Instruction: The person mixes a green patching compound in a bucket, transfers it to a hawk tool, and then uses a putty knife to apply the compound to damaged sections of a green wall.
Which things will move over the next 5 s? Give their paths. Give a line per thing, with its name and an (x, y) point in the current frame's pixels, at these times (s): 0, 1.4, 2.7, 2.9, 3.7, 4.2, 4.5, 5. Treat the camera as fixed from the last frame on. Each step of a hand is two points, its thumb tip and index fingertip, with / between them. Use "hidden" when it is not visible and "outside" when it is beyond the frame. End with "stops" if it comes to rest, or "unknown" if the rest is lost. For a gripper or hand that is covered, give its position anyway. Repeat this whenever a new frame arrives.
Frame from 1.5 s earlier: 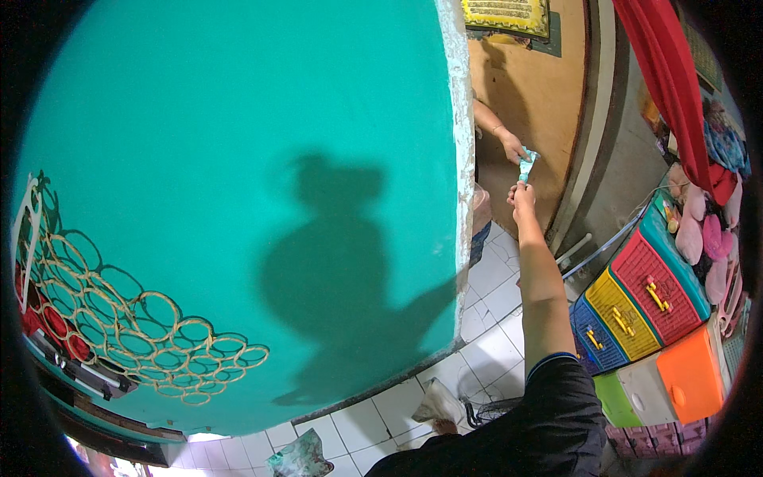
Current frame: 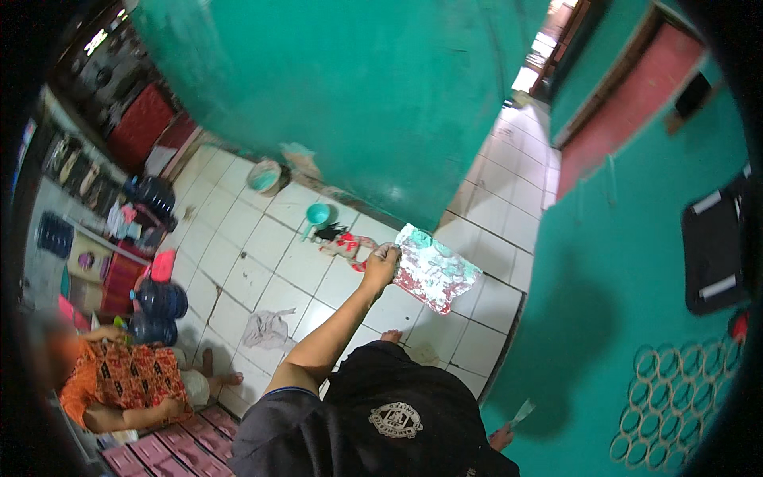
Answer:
putty knife: (519, 416) (436, 276) (423, 291) (419, 283) (408, 279) (413, 281) (406, 280) (404, 280)
flat plaster-stained hawk board: (434, 268) (330, 286) (363, 273) (369, 256) (399, 255) stops
left hand: (396, 248)/(402, 253) (308, 295)/(312, 295) (346, 274)/(350, 274) (353, 258)/(357, 257) (386, 259)/(390, 259) stops
right hand: (513, 423)/(508, 429) (437, 285)/(442, 282) (426, 300)/(428, 297) (421, 288)/(423, 286) (412, 282)/(413, 283) (416, 283)/(418, 283) (408, 286)/(409, 285) (408, 285)/(409, 285)

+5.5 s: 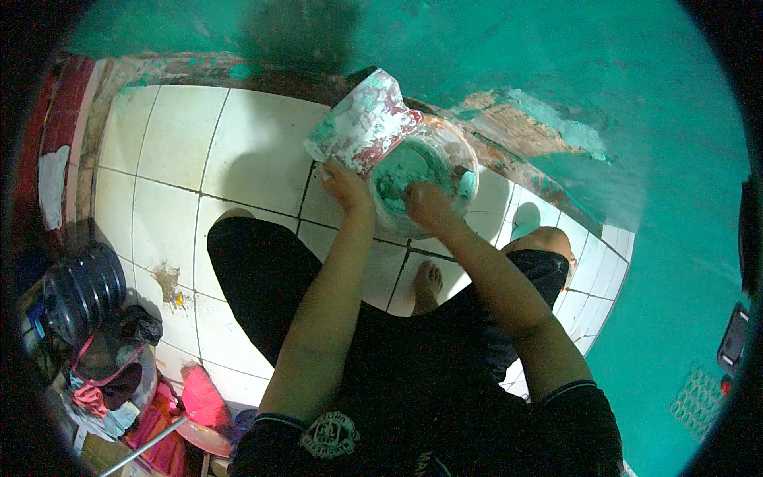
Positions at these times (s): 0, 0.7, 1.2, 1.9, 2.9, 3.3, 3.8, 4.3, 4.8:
putty knife: (401, 194) (415, 194) (403, 200) (427, 192) (425, 195) (452, 188) (476, 175) (505, 187) (466, 195)
flat plaster-stained hawk board: (362, 124) (367, 125) (369, 128) (372, 130) (375, 133) (368, 128) (341, 114) (352, 126) (380, 143)
left hand: (329, 157)/(331, 150) (335, 160)/(334, 154) (337, 162)/(333, 161) (338, 161)/(334, 159) (341, 161)/(341, 158) (340, 157)/(343, 149) (299, 146)/(301, 140) (306, 152)/(302, 146) (334, 182)/(347, 172)
right hand: (406, 199)/(414, 199) (430, 203)/(431, 203) (416, 208)/(420, 206) (439, 202)/(442, 201) (433, 201)/(429, 193) (469, 203)/(465, 186) (499, 196)/(494, 179) (518, 204)/(516, 186) (472, 214)/(471, 209)

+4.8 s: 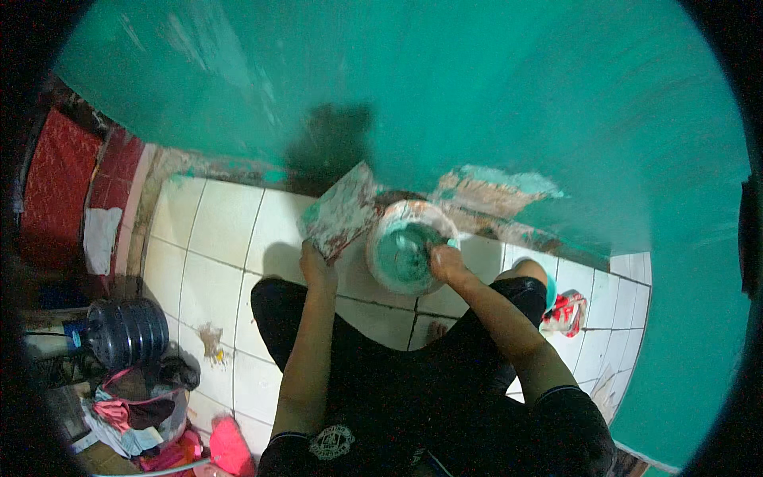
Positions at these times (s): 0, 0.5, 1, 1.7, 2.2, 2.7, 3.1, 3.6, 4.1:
putty knife: (423, 247) (393, 266) (415, 264) (523, 221) (525, 193) (534, 220) (521, 202) (504, 220) (490, 201)
flat plaster-stained hawk board: (340, 212) (353, 227) (355, 219) (340, 217) (343, 214) stops
left hand: (308, 243)/(318, 236) (329, 252)/(337, 248) (330, 246)/(339, 243) (309, 241)/(317, 238) (314, 239)/(322, 233) stops
right hand: (430, 262)/(430, 259) (401, 270)/(405, 264) (425, 269)/(426, 266) (538, 230)/(533, 233) (540, 194)/(540, 198) (549, 228)/(544, 230) (526, 203)/(523, 211) (505, 231)/(504, 237) (479, 211)/(484, 216)

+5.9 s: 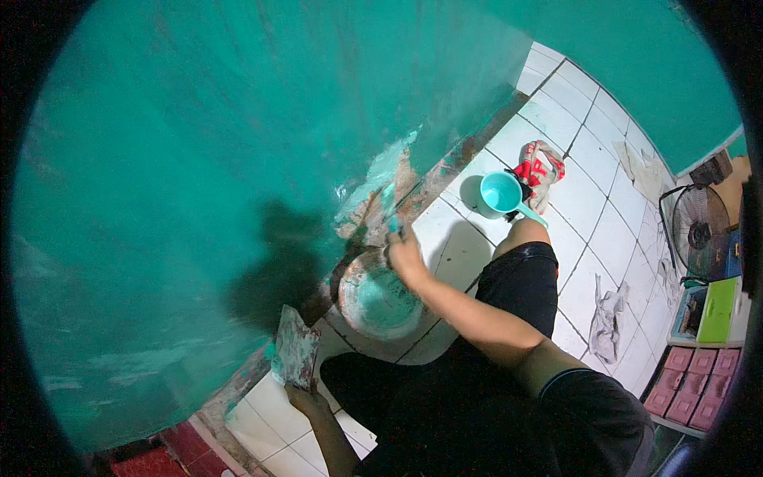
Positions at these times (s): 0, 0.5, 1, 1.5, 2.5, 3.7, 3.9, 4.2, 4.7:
putty knife: (391, 212) (415, 177) (372, 184) (375, 185) (419, 183) (405, 176) (373, 193) (402, 179) (388, 191)
flat plaster-stained hawk board: (296, 348) (390, 265) (346, 296) (276, 375) (282, 361) (280, 373) stops
left hand: (286, 380)/(291, 371) (363, 290)/(365, 282) (324, 320)/(323, 310) (275, 399)/(272, 392) (291, 383)/(288, 380) (285, 393)/(282, 383) stops
right hand: (390, 229)/(392, 223) (418, 180)/(414, 181) (357, 203)/(359, 194) (364, 194)/(374, 181) (425, 200)/(415, 202) (398, 186)/(383, 193) (378, 193)/(363, 203) (390, 192)/(376, 202) (376, 198)/(358, 209)

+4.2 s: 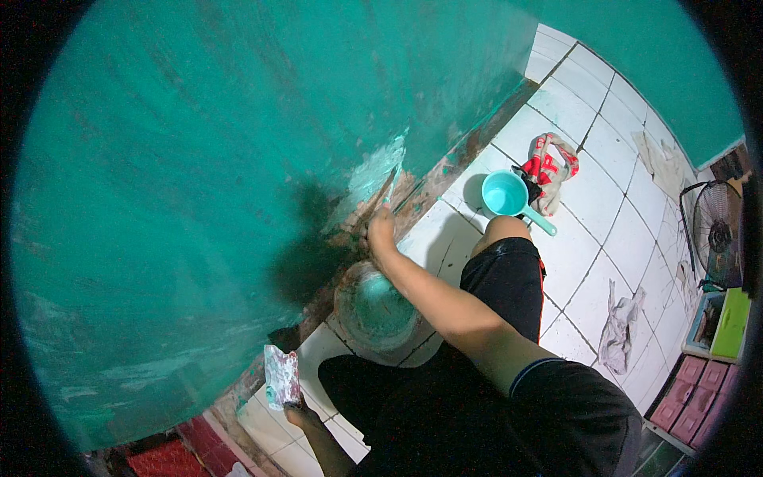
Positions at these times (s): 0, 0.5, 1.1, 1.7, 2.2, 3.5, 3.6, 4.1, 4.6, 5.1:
putty knife: (391, 191) (377, 204) (345, 208) (343, 211) (356, 180) (395, 295) (399, 294) (382, 269) (407, 286) (394, 302)
flat plaster-stained hawk board: (281, 377) (280, 374) (283, 375) (284, 372) (285, 369) (315, 335) (329, 326) (339, 316) (343, 313) (347, 311)
left hand: (287, 397)/(285, 388) (285, 395)/(283, 386) (286, 399)/(285, 390) (290, 396)/(287, 387) (286, 396)/(285, 388) (315, 367)/(316, 359) (323, 360)/(325, 351) (340, 348)/(341, 341) (342, 344)/(342, 337) (345, 342)/(348, 335)
right hand: (379, 205)/(365, 215) (363, 212)/(347, 224) (342, 207)/(333, 221) (340, 211)/(331, 227) (360, 179)/(345, 198) (410, 296)/(417, 287) (412, 297)/(415, 290) (406, 262)/(405, 255) (416, 289)/(417, 284) (405, 303)/(408, 299)

